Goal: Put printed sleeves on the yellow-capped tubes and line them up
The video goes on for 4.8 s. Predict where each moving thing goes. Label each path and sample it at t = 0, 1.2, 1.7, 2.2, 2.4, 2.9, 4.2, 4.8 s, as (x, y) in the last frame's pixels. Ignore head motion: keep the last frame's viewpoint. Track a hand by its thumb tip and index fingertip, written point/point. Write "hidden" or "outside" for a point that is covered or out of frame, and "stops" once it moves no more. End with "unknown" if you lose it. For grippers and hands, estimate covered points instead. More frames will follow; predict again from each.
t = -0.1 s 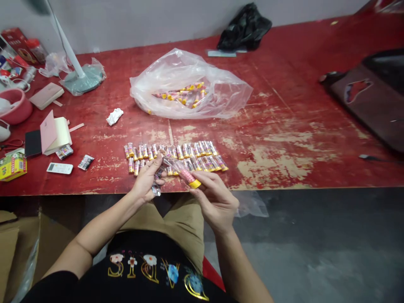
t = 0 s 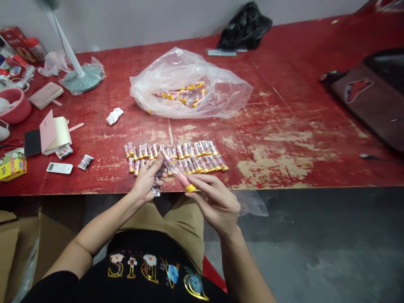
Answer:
yellow-capped tube: (181, 178) (229, 147) (219, 141) stops
bunch of printed sleeves: (158, 177) (179, 179) (195, 172) (191, 168) (194, 169) (195, 164) (213, 184) (144, 152)
left hand: (168, 157)/(164, 162) (188, 160)/(185, 156) (205, 155)/(205, 155) (204, 159)/(192, 157) (209, 156)/(196, 156) (214, 151)/(201, 151) (238, 180)/(219, 173) (152, 137)/(146, 145)
right hand: (188, 191)/(191, 176) (232, 152)/(232, 148) (220, 156)/(218, 153) (202, 157)/(202, 153) (208, 163)/(210, 155) (225, 156)/(220, 152) unknown

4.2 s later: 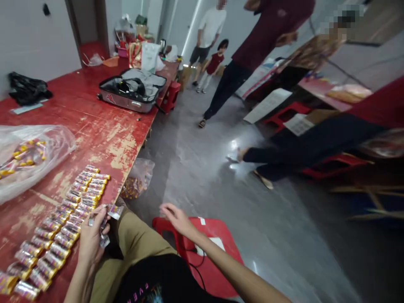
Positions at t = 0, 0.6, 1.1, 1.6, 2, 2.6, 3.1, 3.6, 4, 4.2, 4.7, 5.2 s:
yellow-capped tube: hidden hidden (62, 210) (64, 260) (61, 269) (58, 269) (50, 284) (35, 302) (42, 269) (36, 273) hidden hidden
bunch of printed sleeves: (103, 226) (23, 281) (30, 261) (48, 293) (53, 302) (56, 300) outside outside outside outside outside outside
left hand: (107, 209)/(103, 210) (14, 259)/(25, 263) (13, 247)/(30, 246) (35, 270)/(48, 260) (50, 275)/(41, 261) (53, 272)/(44, 260) (45, 286)/(37, 274) outside/(27, 292) outside outside outside (47, 287)/(49, 271)

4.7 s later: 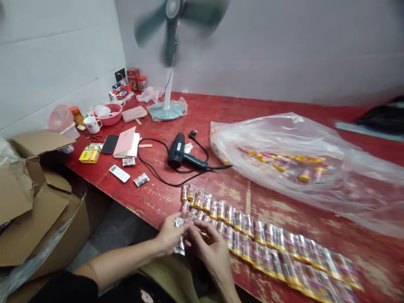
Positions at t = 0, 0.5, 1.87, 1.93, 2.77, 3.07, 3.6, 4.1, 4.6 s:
yellow-capped tube: hidden hidden hidden (319, 152) (309, 257) (295, 258) (282, 250) (282, 246) (285, 244)
bunch of printed sleeves: (179, 234) (205, 236) (237, 191) (239, 188) (249, 234) (244, 236) (247, 248) (248, 245) (253, 244)
left hand: (195, 220)/(191, 217) (229, 237)/(216, 220) (256, 182)/(234, 187) (258, 179)/(235, 185) (276, 215)/(251, 216) (273, 215)/(247, 219) (289, 239)/(261, 219) (291, 244)/(258, 213) (300, 242)/(271, 220)
right hand: (192, 227)/(192, 223) (225, 233)/(221, 236) unknown

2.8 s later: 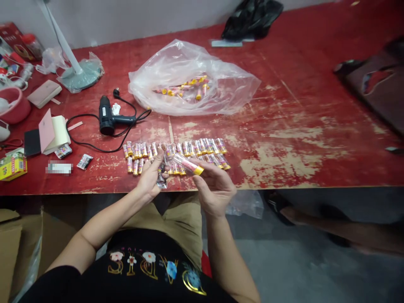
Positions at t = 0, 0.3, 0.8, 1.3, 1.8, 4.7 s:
yellow-capped tube: (188, 164) (182, 170) (176, 169) (179, 166) (186, 162) hidden
bunch of printed sleeves: (162, 170) (159, 174) (161, 181) (166, 178) (172, 174) hidden
dark heat gun with cord: (107, 117) (107, 117) (107, 117) (107, 117) (107, 117) outside
left hand: (167, 147)/(162, 156) (165, 148)/(160, 159) (170, 160)/(167, 155) (178, 162)/(168, 150) (187, 156)/(179, 150) outside
right hand: (195, 178)/(201, 167) (190, 184)/(194, 173) (183, 181)/(182, 168) (186, 175)/(185, 167) (194, 171)/(193, 163) outside

